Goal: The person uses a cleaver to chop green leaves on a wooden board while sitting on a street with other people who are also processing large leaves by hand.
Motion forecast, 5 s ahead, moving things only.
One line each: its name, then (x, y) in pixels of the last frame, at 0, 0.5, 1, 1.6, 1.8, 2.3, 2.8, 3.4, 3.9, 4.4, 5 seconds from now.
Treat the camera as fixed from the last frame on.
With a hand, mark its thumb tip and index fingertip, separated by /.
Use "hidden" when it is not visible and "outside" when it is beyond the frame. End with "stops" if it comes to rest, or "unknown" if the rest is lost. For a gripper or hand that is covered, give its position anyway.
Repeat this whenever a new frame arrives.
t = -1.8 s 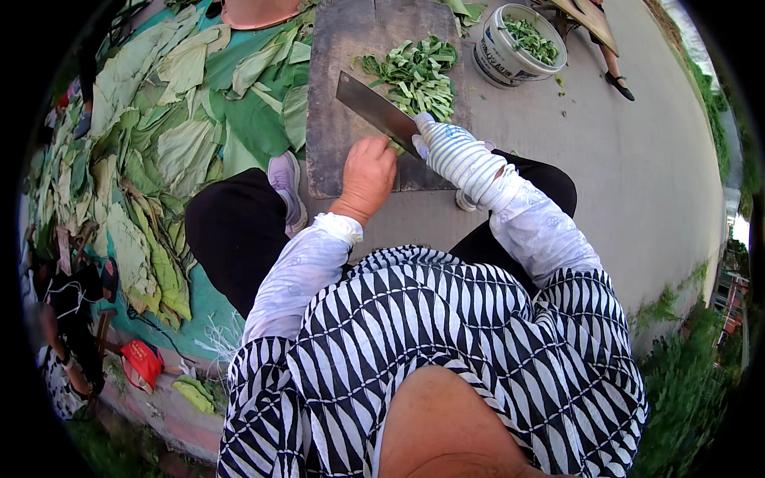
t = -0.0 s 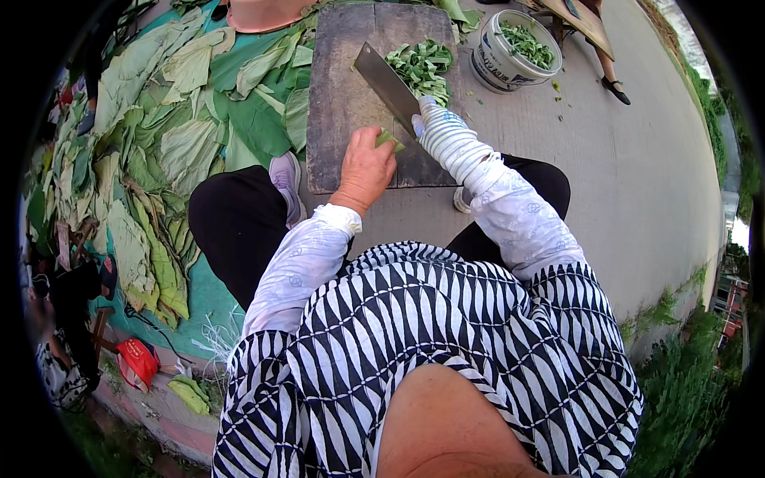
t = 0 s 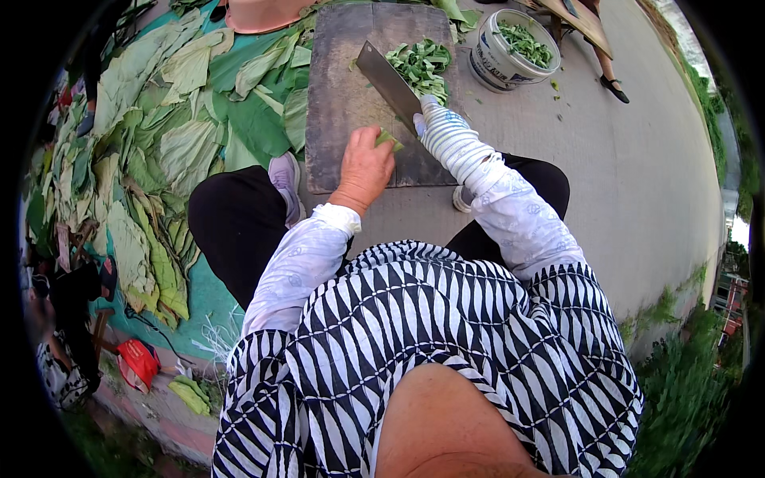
steel cleaver: (392, 85) (400, 120) (405, 132) (407, 140) (409, 143) (362, 105) (384, 120) (387, 136) (386, 99) (399, 141) (383, 136)
folded green leaf with stalk: (387, 139) (386, 135) (379, 132) (379, 135) (380, 136) (379, 134) (379, 135) (377, 137) (381, 141) (377, 140) (370, 140)
left hand: (386, 151)/(390, 139) (383, 141)/(384, 135) (371, 131)/(373, 129) (376, 141)/(377, 135) (376, 140)/(379, 133) (376, 142)/(379, 133) (376, 142)/(375, 138) (376, 143)/(376, 135) (379, 144)/(377, 137) (375, 142)/(373, 134) (368, 149)/(369, 141)
right hand: (415, 116)/(425, 106) (439, 161)/(442, 147) (442, 170)/(445, 160) (445, 174)/(449, 170) (450, 177)/(453, 174) (398, 135)/(403, 126) (424, 151)/(428, 142) (429, 169)/(432, 164) (411, 129)/(421, 122) (436, 176)/(440, 167) (423, 165)/(427, 159)

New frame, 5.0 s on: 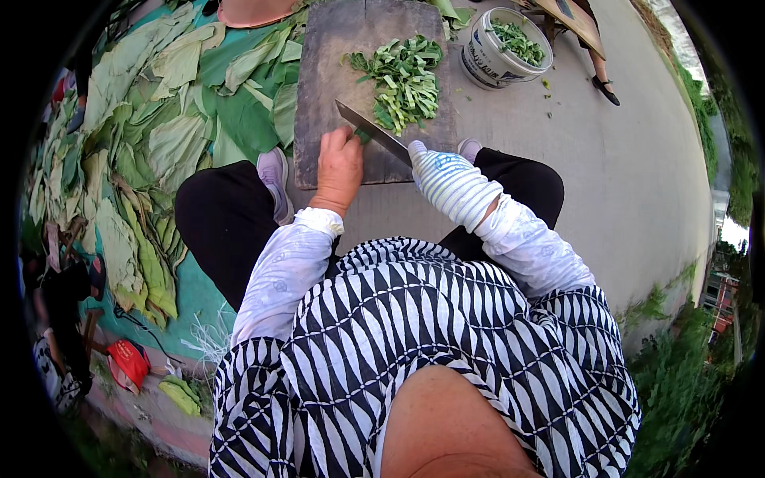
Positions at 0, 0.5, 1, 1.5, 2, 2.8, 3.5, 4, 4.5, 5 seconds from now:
steel cleaver: (374, 131) (350, 98) (381, 135) (377, 154) (356, 97) (376, 148) (364, 95) (362, 150) (339, 120) (349, 126)
right hand: (415, 161)/(418, 155) (386, 126)/(391, 120) (422, 171)/(426, 165) (428, 190)/(419, 171) (386, 127)/(392, 118) (423, 179)/(417, 162) (394, 129)/(398, 114) (430, 196)/(395, 155) (399, 151)/(366, 121) (398, 150)/(366, 118)

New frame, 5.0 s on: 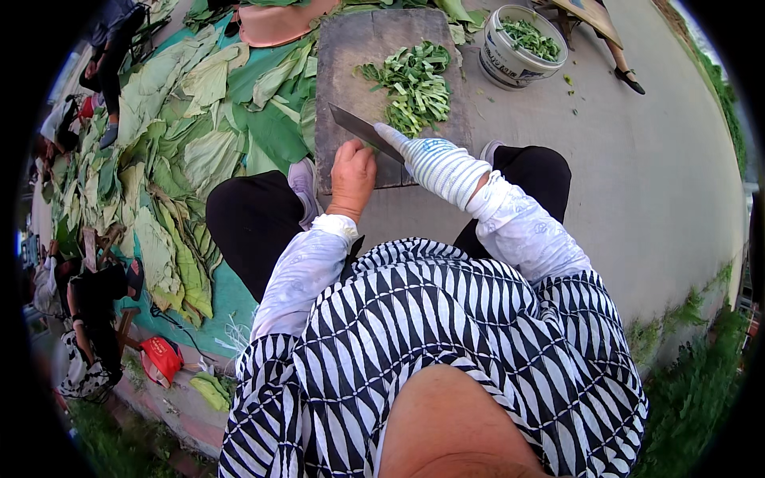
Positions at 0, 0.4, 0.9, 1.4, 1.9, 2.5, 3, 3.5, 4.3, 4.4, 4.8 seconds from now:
steel cleaver: (366, 131) (364, 107) (367, 116) (354, 115) (372, 120) (362, 101) (383, 113) (362, 100) (377, 95) (374, 95) (380, 117)
folded green leaf with stalk: (369, 146) (372, 145) hidden hidden hidden hidden hidden hidden (386, 133) stops
left hand: (369, 152)/(370, 145) (374, 152)/(373, 146) (380, 135)/(379, 129) (389, 146)/(389, 139) (385, 141)/(384, 137) (387, 143)/(386, 136) (390, 133)/(388, 128) (391, 136)/(388, 135) (386, 140)/(386, 133) (382, 142)/(382, 134) (381, 139)/(379, 134)
right hand: (414, 153)/(381, 124) (395, 129)/(378, 91) (429, 150)/(395, 118) (410, 139)/(376, 113) (421, 138)/(389, 109) (404, 126)/(377, 91) (431, 142)/(404, 107) (407, 120)/(377, 87) (408, 124)/(395, 85) (410, 127)/(396, 87) (427, 148)/(404, 109)

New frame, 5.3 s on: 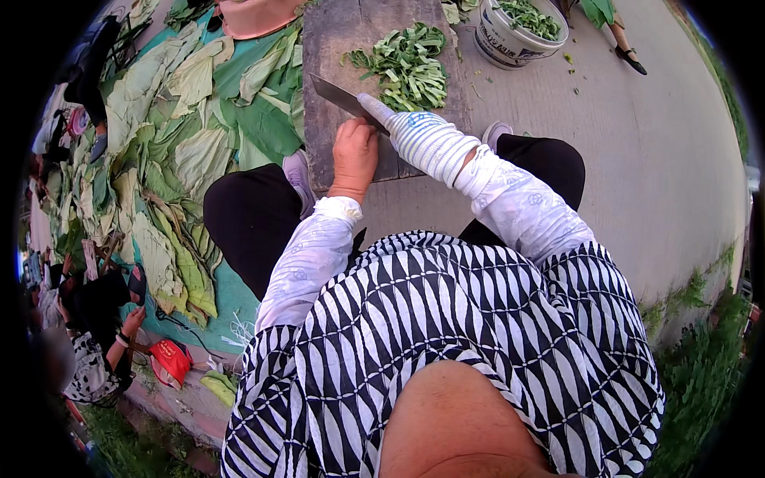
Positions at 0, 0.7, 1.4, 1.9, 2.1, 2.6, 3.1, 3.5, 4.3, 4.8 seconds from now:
steel cleaver: (347, 102) (364, 112) (368, 94) (370, 121) (351, 108) (357, 98) (360, 95) (339, 107) (389, 107) (375, 93)
left hand: (374, 132)/(373, 128) (372, 132)/(370, 129) (371, 134)/(370, 128) (367, 131)/(367, 129) (369, 132)/(371, 129) (372, 126)/(371, 124) (367, 132)/(367, 127) (372, 115)/(373, 111) (388, 115)/(388, 114) (383, 120)/(384, 116)
right hand: (398, 125)/(368, 93) (407, 134)/(380, 98) (411, 121)/(390, 80) (424, 146)/(391, 114) (400, 134)/(371, 104) (400, 124)/(378, 93) (398, 128)/(378, 103) (394, 107)/(378, 79) (420, 128)/(404, 84) (411, 120)/(391, 87)

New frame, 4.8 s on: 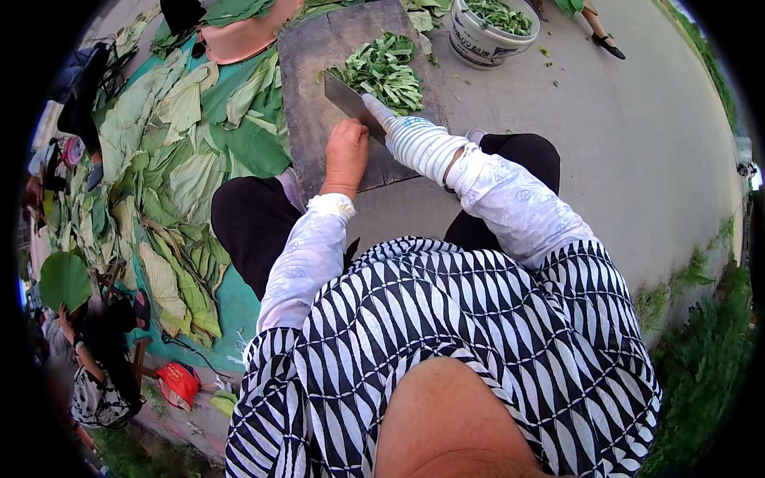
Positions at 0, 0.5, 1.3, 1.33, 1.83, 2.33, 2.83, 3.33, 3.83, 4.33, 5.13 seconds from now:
steel cleaver: (353, 104) (342, 83) (338, 96) (337, 96) (335, 100) (335, 101) (341, 114) (346, 118) (341, 121) (343, 112) (330, 116)
folded green leaf with stalk: hidden (368, 135) (349, 134) (348, 135) (344, 140) (347, 142) (354, 137) (356, 136) (356, 137) (359, 136) hidden
left hand: (364, 129)/(364, 125) (359, 133)/(360, 131) (344, 135)/(344, 132) (346, 134)/(345, 131) (338, 145)/(339, 133) (355, 142)/(348, 137) (351, 139)/(349, 138) stops
right hand: (389, 127)/(368, 96) (375, 104)/(363, 64) (376, 116)/(357, 80) (375, 116)/(356, 79) (374, 115)/(353, 84) (375, 117)/(357, 87) (382, 127)/(379, 114) (389, 133)/(387, 121) (389, 138)/(390, 129) (382, 132)/(387, 123) (379, 132)/(380, 125)

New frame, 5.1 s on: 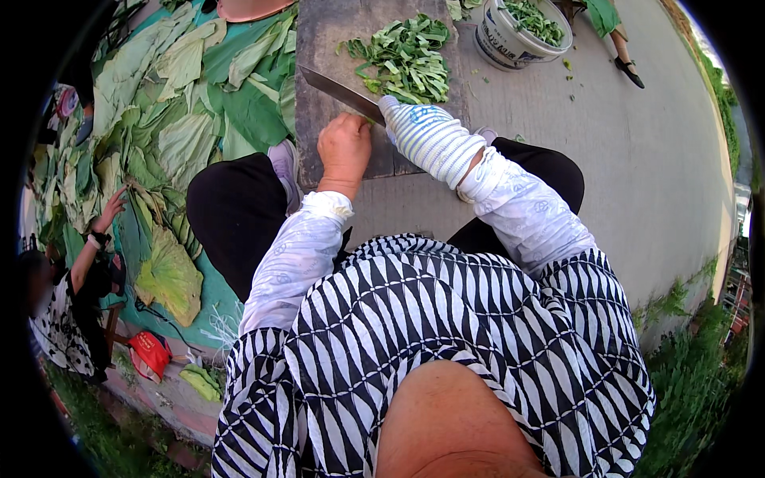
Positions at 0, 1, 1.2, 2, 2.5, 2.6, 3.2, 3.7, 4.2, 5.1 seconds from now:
steel cleaver: (343, 94) (349, 84) (354, 96) (332, 91) (348, 90) (347, 94) (342, 103) (375, 41) (458, 53) (430, 34)
left hand: (366, 122)/(363, 123) (366, 123)/(363, 123) (366, 123)/(363, 123) (365, 123)/(365, 124) (363, 125)/(362, 123) (362, 125)/(362, 123) (364, 126)/(362, 126) (364, 119)/(362, 120) (380, 89)/(371, 84) (390, 72)/(375, 59)
right hand: (395, 120)/(396, 112) (390, 113)/(394, 99) (397, 125)/(402, 114) (377, 115)/(381, 104) (391, 120)/(396, 107) (391, 124)/(398, 114) (392, 129)/(392, 115) (399, 72)/(410, 55) (463, 86)/(472, 67) (436, 88)/(442, 61)

